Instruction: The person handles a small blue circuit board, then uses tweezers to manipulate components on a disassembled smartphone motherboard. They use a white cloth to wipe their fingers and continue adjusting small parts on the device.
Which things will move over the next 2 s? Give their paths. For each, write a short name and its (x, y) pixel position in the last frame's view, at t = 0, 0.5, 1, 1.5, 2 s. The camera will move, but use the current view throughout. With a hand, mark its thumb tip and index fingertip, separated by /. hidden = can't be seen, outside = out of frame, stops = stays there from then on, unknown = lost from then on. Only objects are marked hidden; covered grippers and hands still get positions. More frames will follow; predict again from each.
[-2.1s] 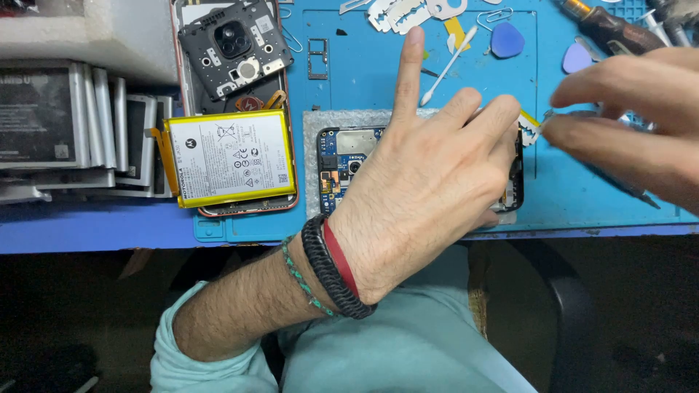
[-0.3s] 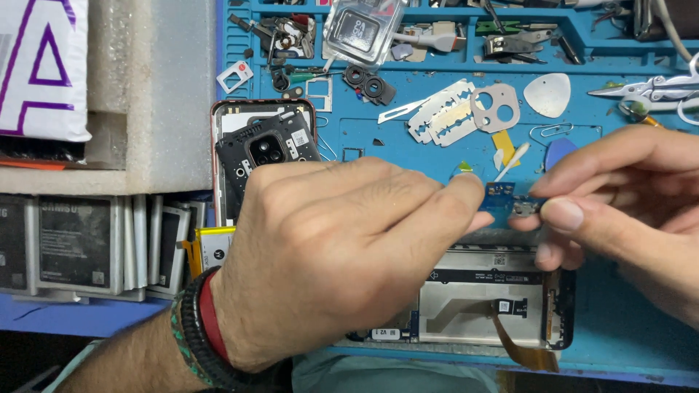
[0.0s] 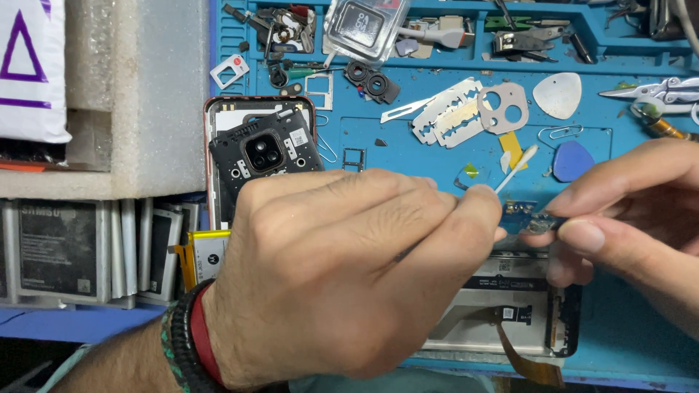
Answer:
left hand: (463, 222)/(479, 208) (456, 215)/(478, 208) (501, 220)/(436, 240) (503, 220)/(441, 233) (439, 214)/(469, 209)
right hand: (566, 227)/(560, 200) (586, 235)/(572, 195) (593, 225)/(567, 197) (580, 228)/(565, 197) (569, 225)/(566, 185)

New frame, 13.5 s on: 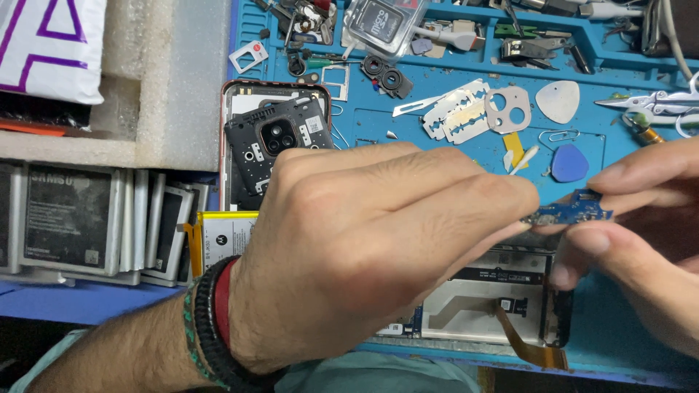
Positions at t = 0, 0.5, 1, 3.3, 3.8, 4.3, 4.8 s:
small blue circuit board: (568, 211) (553, 198) hidden hidden hidden hidden hidden
left hand: (523, 208)/(506, 214) (542, 246)/(512, 213) (225, 211)/(215, 225) (370, 340)/(326, 265) (368, 345)/(334, 267) (373, 344)/(338, 269) (375, 344)/(332, 275)
right hand: (584, 230)/(605, 176) (553, 187)/(578, 138) (611, 139)/(602, 79) unknown

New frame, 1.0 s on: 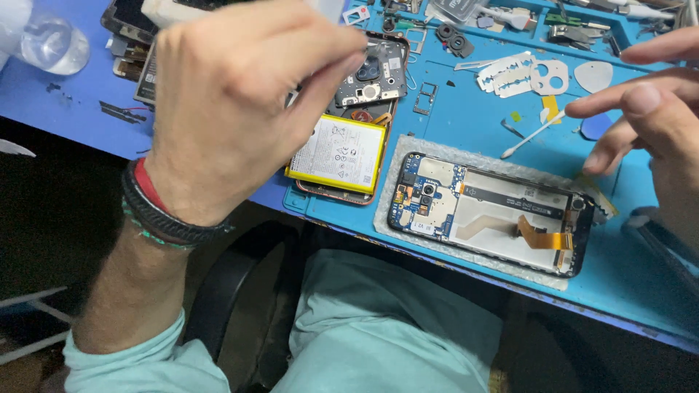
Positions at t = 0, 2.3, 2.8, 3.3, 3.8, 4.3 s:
left hand: (355, 49)/(348, 54) (405, 239)/(388, 156) (403, 243)/(395, 153) (407, 245)/(397, 157) stops

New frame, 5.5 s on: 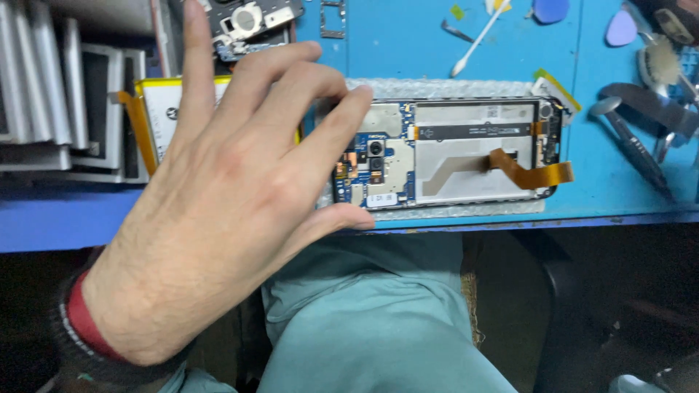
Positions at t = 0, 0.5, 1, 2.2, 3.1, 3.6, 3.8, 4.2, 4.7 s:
dark precision screwdriver: (633, 145) (582, 186) (546, 215) (524, 227) (510, 221) (508, 216) (512, 212) (510, 207) hidden
left hand: (365, 236)/(357, 93) (372, 231)/(362, 97) (374, 223)/(330, 113) (371, 222)/(325, 114) (372, 224)/(321, 114) (368, 223)/(320, 123) (369, 221)/(319, 122) (368, 218)/(318, 126) (371, 224)/(322, 123)

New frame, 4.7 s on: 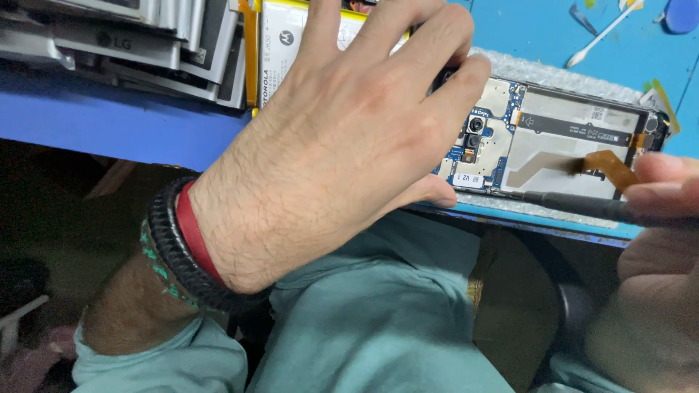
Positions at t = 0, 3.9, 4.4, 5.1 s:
orange flex ribbon cable: (614, 169) (614, 169) (614, 169) (672, 152)
left hand: (443, 200)/(444, 76) (444, 225)/(477, 54) (444, 223)/(468, 65) (447, 213)/(471, 54)

